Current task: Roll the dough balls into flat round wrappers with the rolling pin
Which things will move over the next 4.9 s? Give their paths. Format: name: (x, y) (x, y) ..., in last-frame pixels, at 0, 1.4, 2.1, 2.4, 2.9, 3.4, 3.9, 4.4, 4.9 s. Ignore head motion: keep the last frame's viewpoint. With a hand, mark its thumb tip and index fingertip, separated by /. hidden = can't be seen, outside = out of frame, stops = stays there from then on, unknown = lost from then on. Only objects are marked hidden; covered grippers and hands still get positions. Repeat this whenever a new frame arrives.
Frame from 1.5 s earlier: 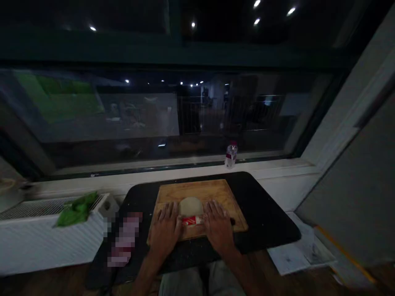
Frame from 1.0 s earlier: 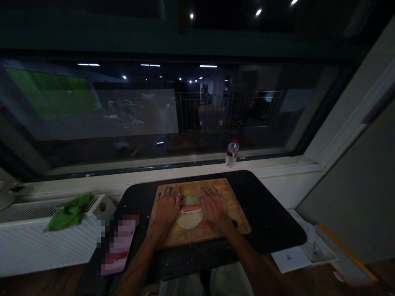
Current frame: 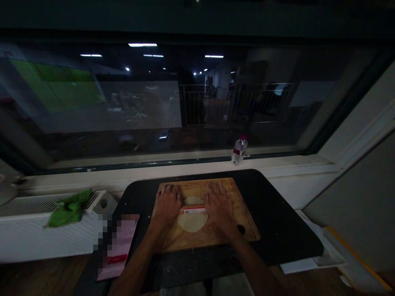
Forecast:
wooden rolling pin with red and white label: (193, 210) (193, 209) (192, 198) (192, 197) (192, 197) (194, 201) (195, 201) (192, 197) (192, 195)
left hand: (178, 193)/(179, 188) (178, 191)/(177, 190) (177, 177)/(178, 177) (178, 176)/(179, 177) (178, 180)/(177, 180) (181, 198)/(179, 192) (182, 194)/(181, 192) (180, 184)/(181, 182) (180, 181)/(181, 181)
right hand: (207, 192)/(208, 184) (205, 191)/(204, 184) (205, 175)/(204, 177) (205, 172)/(205, 176) (202, 172)/(203, 175) (197, 178)/(197, 176) (202, 182)/(202, 179) (203, 176)/(205, 174) (203, 174)/(205, 174)

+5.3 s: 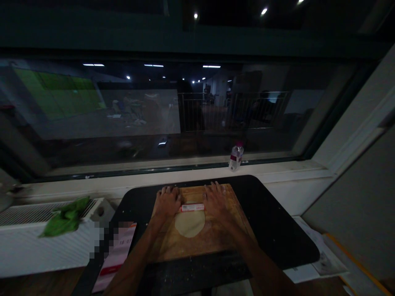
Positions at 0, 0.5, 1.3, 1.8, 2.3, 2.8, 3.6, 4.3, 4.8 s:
wooden rolling pin with red and white label: (192, 207) (193, 215) (192, 213) (190, 209) (197, 210) (197, 216) (189, 218) (190, 224) (191, 232)
left hand: (179, 195)/(177, 192) (176, 208)/(178, 201) (176, 211)/(177, 202) (178, 202)/(178, 200) (199, 229)/(199, 200) (201, 244)/(199, 203) (172, 213)/(175, 201) (170, 219)/(169, 206) (171, 232)/(172, 218)
right hand: (205, 193)/(205, 186) (208, 208)/(210, 199) (203, 200)/(202, 192) (196, 196)/(195, 189) (206, 212)/(199, 204) (207, 219)/(199, 207) (202, 206)/(196, 201) (203, 208)/(199, 197) (209, 221)/(203, 206)

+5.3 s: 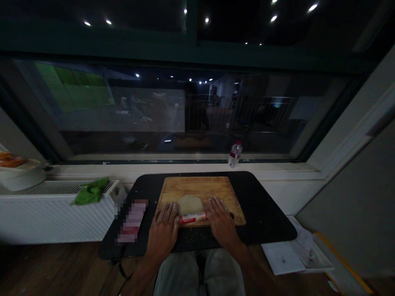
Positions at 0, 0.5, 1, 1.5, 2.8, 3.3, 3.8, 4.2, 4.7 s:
wooden rolling pin with red and white label: (192, 218) (193, 217) (191, 210) (191, 208) (194, 206) (191, 204) (192, 206) (193, 210) (195, 214)
left hand: (177, 218)/(177, 204) (178, 218)/(177, 204) (177, 203)/(177, 196) (176, 202)/(176, 195) (188, 217)/(188, 196) (174, 204)/(183, 196) (177, 203)/(177, 194) (179, 211)/(178, 201) (181, 216)/(181, 205)
right hand: (210, 213)/(206, 200) (210, 213)/(206, 198) (204, 199)/(203, 190) (202, 194)/(201, 188) (205, 207)/(202, 201) (205, 198)/(202, 199) (203, 195)/(200, 186) (205, 197)/(201, 190) (209, 203)/(205, 192)

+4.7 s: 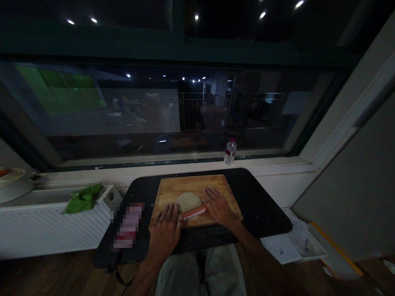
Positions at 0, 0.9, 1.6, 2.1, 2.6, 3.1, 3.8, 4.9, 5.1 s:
wooden rolling pin with red and white label: (193, 213) (192, 207) (192, 207) (193, 203) (193, 203) (193, 204) (191, 204) (188, 207) (188, 207)
left hand: (179, 217)/(178, 205) (194, 215)/(188, 197) (194, 215)/(190, 198) (195, 212)/(192, 196) (191, 221)/(197, 196) (186, 223)/(193, 197) (185, 217)/(190, 199) (178, 212)/(184, 200) (179, 212)/(185, 201)
right hand: (207, 201)/(202, 191) (204, 193)/(202, 197) (204, 194)/(203, 198) (204, 193)/(204, 196) (204, 193)/(204, 197) (203, 195)/(203, 197) (201, 200)/(203, 200) (187, 218)/(186, 217) (187, 219)/(183, 217)

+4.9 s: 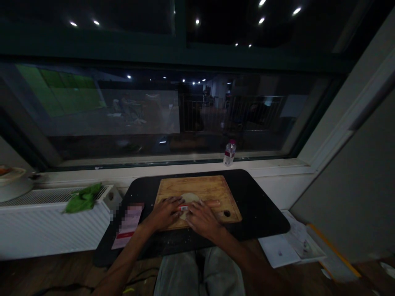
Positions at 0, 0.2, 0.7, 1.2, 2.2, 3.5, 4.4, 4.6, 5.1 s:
wooden rolling pin with red and white label: (188, 207) (188, 208) (190, 209) (190, 213) (189, 208) (190, 202) (189, 208) (190, 206) (191, 198)
left hand: (178, 212)/(183, 201) (179, 212)/(184, 201) (180, 206)/(184, 205) (176, 209)/(177, 198) (176, 202)/(178, 190) (178, 187)/(178, 183) (178, 193)/(178, 186) (179, 191)/(179, 186) (182, 184)/(181, 181)
right hand: (186, 219)/(185, 218) (186, 219)/(183, 218) (200, 194)/(199, 185) (203, 204)/(201, 193) (200, 192)/(199, 184) (202, 186)/(202, 177) (200, 206)/(204, 193) (202, 201)/(204, 188) unknown

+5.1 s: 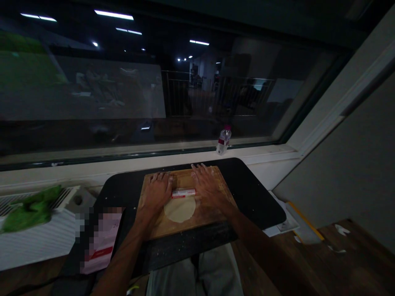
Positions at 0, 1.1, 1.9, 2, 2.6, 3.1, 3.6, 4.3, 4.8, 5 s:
wooden rolling pin with red and white label: (183, 193) (182, 196) (181, 201) (181, 202) (180, 193) (180, 195) (180, 200) (180, 208) (179, 195) (179, 193)
left hand: (171, 179)/(170, 174) (168, 185)/(165, 178) (164, 193)/(164, 183) (164, 196)/(164, 184) (164, 180)/(163, 173) (164, 185)/(163, 176) (163, 197)/(161, 187) (162, 211)/(162, 197) (164, 192)/(164, 181) (164, 185)/(165, 176)

